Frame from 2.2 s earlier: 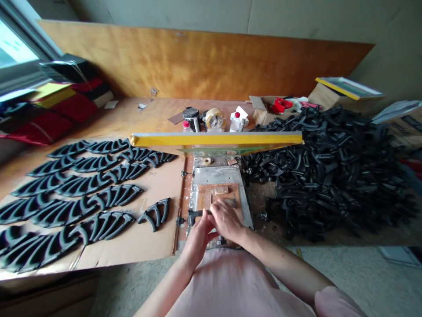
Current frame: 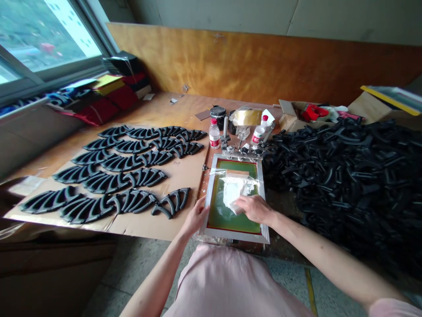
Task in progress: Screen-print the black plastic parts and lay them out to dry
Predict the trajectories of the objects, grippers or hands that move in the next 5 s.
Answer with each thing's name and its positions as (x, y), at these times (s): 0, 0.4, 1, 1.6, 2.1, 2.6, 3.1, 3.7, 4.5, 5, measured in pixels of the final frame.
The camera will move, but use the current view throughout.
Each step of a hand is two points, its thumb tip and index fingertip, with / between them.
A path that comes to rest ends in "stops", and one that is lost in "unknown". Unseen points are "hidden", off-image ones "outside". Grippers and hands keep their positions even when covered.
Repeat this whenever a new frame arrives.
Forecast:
yellow-edged screen printing frame: (235, 197) (235, 197) (256, 147) (262, 145) (262, 145) (262, 145) (262, 145) (262, 145) (250, 176) (236, 197)
small wooden squeegee: (237, 206) (237, 206) hidden hidden hidden hidden hidden (241, 140) (241, 140) (234, 177)
nested bunch of black plastic parts: (178, 199) (178, 199) (178, 199) (178, 199) (178, 199) (179, 198) (181, 170) (189, 163) stops
black plastic part: (162, 209) (162, 209) (162, 209) (162, 209) (162, 209) (161, 209) (163, 174) (174, 164) stops
black plastic part: hidden hidden (239, 197) (187, 216) (153, 218) (154, 217) (156, 177) (167, 168) stops
black plastic part: hidden hidden hidden hidden hidden (303, 168) (261, 194) (234, 190) (243, 203) hidden
left hand: (209, 206)/(207, 198) (210, 206)/(207, 198) (193, 141)/(208, 142) (186, 209)/(190, 213) (162, 209)/(167, 221) (186, 204)/(176, 202) (187, 179)/(181, 176) (192, 171)/(186, 165) (195, 162)/(207, 168) (210, 200)/(207, 192)
right hand: (241, 203)/(237, 204) (239, 206)/(234, 204) (252, 184)/(256, 187) (253, 192)/(252, 193) (293, 171)/(289, 172) (299, 168)/(295, 168) (264, 198)/(265, 194) (243, 198)/(240, 199) unknown

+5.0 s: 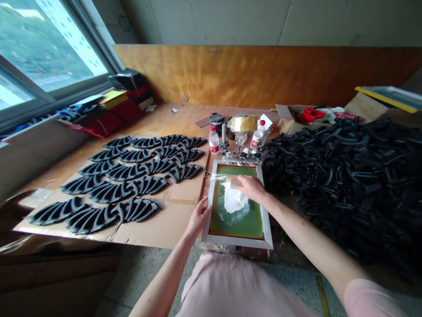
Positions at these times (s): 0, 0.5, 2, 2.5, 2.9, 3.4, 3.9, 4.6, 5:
yellow-edged screen printing frame: (237, 202) (237, 202) (237, 202) (237, 202) (251, 180) (237, 201) (237, 201) (252, 173) (252, 149)
small wooden squeegee: (233, 182) (234, 203) hidden hidden (242, 153) (235, 183) (235, 202) (239, 171) (239, 171)
black plastic part: hidden hidden hidden (249, 199) (239, 201) hidden hidden (241, 201) (237, 199)
right hand: (238, 188)/(237, 182) (243, 206)/(237, 207) (300, 176)/(293, 170) (256, 197)/(250, 194) (251, 203)/(247, 200) (238, 187)/(237, 181) (242, 205)/(239, 207) (267, 169)/(268, 171) (236, 206)/(239, 205)

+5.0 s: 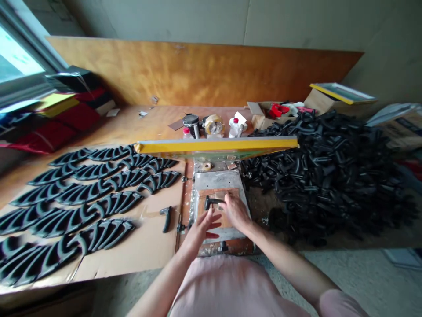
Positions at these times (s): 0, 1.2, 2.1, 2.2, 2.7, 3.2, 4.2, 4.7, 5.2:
yellow-edged screen printing frame: (218, 150) (218, 150) (220, 200) (214, 206) (221, 149) stops
small wooden squeegee: (210, 173) (210, 173) (210, 173) (210, 173) (215, 211) (217, 206) hidden hidden hidden
black plastic part: (214, 202) hidden (149, 223) stops
black plastic part: hidden (217, 202) hidden hidden hidden hidden (196, 214) (147, 224) (145, 225)
left hand: (209, 205)/(215, 209) (170, 184)/(174, 186) (176, 203)/(184, 201) (186, 212)/(188, 206) (192, 215)/(191, 209) (191, 215)/(190, 207) (204, 213)/(210, 218) (157, 225)/(158, 235) (165, 199)/(164, 208)
right hand: (219, 207)/(221, 206) (219, 203)/(219, 202) (246, 184)/(241, 181) (242, 178)/(240, 172) (227, 205)/(222, 209) (220, 205)/(216, 203) (209, 219)/(210, 218) (290, 196)/(285, 196) (237, 199)/(233, 195)

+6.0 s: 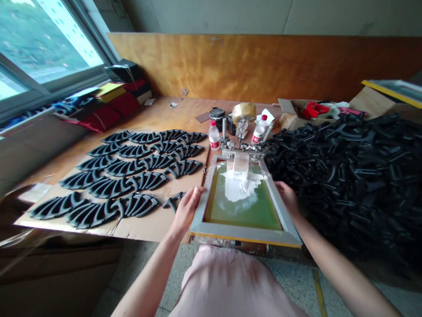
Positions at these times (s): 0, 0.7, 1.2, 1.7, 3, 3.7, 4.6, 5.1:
yellow-edged screen printing frame: (242, 197) (237, 198) (237, 198) (258, 144) (256, 143) (242, 197) stops
small wooden squeegee: (241, 163) (241, 208) (236, 179) hidden hidden (242, 163) (237, 198) (241, 170)
black plastic part: hidden hidden hidden (239, 197) hidden (166, 211) stops
left hand: (199, 190)/(206, 187) (209, 204)/(208, 199) (209, 202)/(206, 194) (195, 146)/(206, 147) unknown
right hand: (269, 186)/(266, 184) (243, 207)/(240, 209) (237, 185)/(233, 174) (247, 195)/(253, 195) (257, 195)/(252, 191) (268, 184)/(263, 186) (241, 203)/(238, 204) (248, 164)/(248, 153)

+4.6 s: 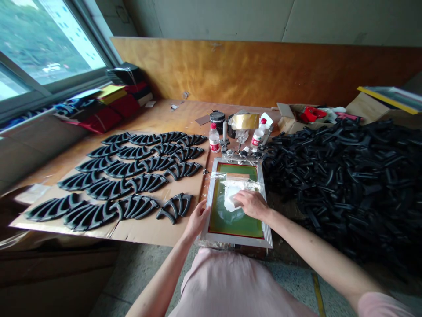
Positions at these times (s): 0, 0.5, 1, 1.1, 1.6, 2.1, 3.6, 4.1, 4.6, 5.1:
yellow-edged screen printing frame: (237, 200) (240, 201) (261, 150) (261, 149) (261, 149) (261, 149) (261, 149) (261, 149) (261, 149) (240, 201)
small wooden squeegee: (237, 200) (241, 172) stops
black plastic part: (188, 203) (188, 203) (188, 203) (188, 203) (188, 203) (188, 203) (190, 198) (194, 188) stops
black plastic part: (181, 203) (181, 203) (181, 203) (181, 203) (181, 203) (181, 203) (183, 200) (186, 189) stops
black plastic part: (173, 207) (173, 207) (173, 207) (173, 207) (173, 207) (173, 207) (175, 203) (179, 188) stops
black plastic part: (166, 214) (166, 214) (166, 214) (166, 214) (166, 214) (166, 214) (166, 209) (170, 190) stops
black plastic part: hidden hidden (239, 199) (234, 195) (156, 230) (160, 222) (159, 220) (162, 195) stops
black plastic part: hidden hidden hidden hidden hidden (293, 195) (240, 200) (240, 200) (235, 197) hidden
left hand: (210, 206)/(209, 201) (208, 200)/(208, 193) (202, 158)/(210, 160) (224, 192)/(230, 198) (167, 218)/(170, 226) (174, 216)/(169, 219) (189, 208)/(181, 207) (189, 198)/(183, 192) (192, 158)/(197, 154) (206, 199)/(207, 194)
right hand: (241, 205)/(238, 206) (248, 167)/(248, 156) (243, 201)/(247, 200) (239, 201)/(241, 202) unknown

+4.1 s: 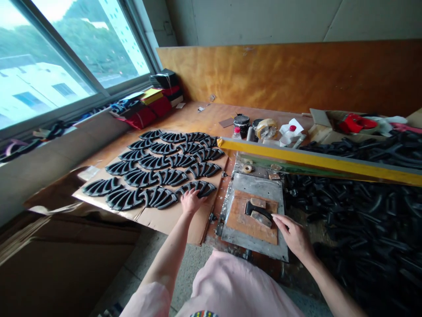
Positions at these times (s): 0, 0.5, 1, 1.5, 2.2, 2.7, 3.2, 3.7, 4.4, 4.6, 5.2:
yellow-edged screen printing frame: (297, 163) (297, 163) (259, 212) (256, 210) (256, 210) (288, 157) (285, 159) (285, 159) (261, 210) (256, 209) (256, 209)
small wooden squeegee: (262, 181) (262, 181) (262, 181) (255, 215) (256, 182) hidden hidden hidden (262, 174) (262, 174) (253, 209)
black plastic part: (258, 210) (253, 206) hidden hidden hidden (260, 211) (218, 210) (198, 223) stops
left hand: (205, 197)/(200, 191) (215, 160)/(219, 157) (224, 204)/(225, 197) (226, 209)/(225, 203) (226, 207)/(224, 198) (223, 159)/(229, 156) (215, 210)/(214, 216) (210, 196)/(208, 200) (220, 200)/(225, 196) (225, 214)/(221, 202) (225, 214)/(223, 206)
right hand: (276, 221)/(271, 216) (244, 229)/(240, 215) (293, 192)/(294, 182) (262, 216)/(254, 215) (258, 188)/(257, 174) (265, 211)/(270, 212) (288, 232)/(283, 228) (288, 219)/(285, 214) (297, 201)/(292, 203) (273, 190)/(275, 178) (261, 213)/(254, 213)

